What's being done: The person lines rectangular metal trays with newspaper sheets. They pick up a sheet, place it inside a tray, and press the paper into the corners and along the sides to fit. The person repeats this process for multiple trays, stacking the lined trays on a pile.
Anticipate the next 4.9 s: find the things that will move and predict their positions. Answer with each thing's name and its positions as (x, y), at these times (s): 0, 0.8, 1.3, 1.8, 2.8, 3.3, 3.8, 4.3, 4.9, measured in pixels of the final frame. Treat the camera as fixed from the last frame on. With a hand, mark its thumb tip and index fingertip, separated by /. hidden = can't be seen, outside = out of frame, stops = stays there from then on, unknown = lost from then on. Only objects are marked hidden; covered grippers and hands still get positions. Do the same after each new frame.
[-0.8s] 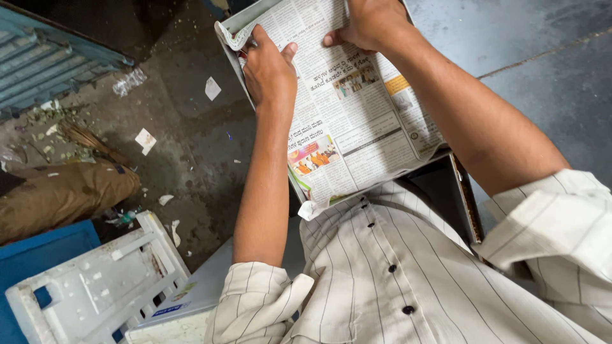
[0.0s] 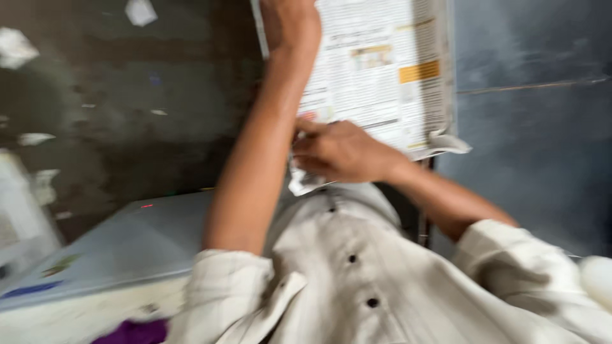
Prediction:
grey metal tray lined with newspaper: (359, 67) (357, 55) (376, 78) (395, 69) hidden hidden hidden hidden hidden
left hand: outside outside (357, 30)/outside (326, 106)/(291, 43) outside outside outside outside outside
right hand: (304, 170)/(299, 158) (383, 133)/(409, 123) (474, 66)/(486, 52) (464, 76)/(470, 61) unknown

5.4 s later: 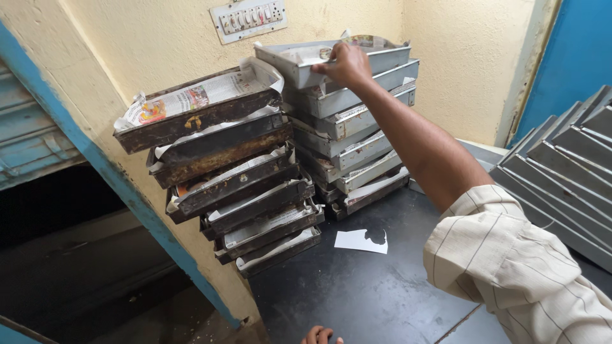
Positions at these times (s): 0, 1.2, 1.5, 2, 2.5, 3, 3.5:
grey metal tray lined with newspaper: (333, 57) (337, 61) (340, 71) hidden hidden hidden hidden
left hand: (339, 324)/(329, 322) (328, 336)/(321, 326) (331, 336)/(323, 328) (331, 335)/(324, 330) (334, 343)/(328, 337) outside outside
right hand: (312, 70)/(333, 62) (326, 75)/(344, 60) (325, 129)/(336, 101) outside/(376, 325) outside/(374, 327) outside/(372, 330) outside/(367, 339)

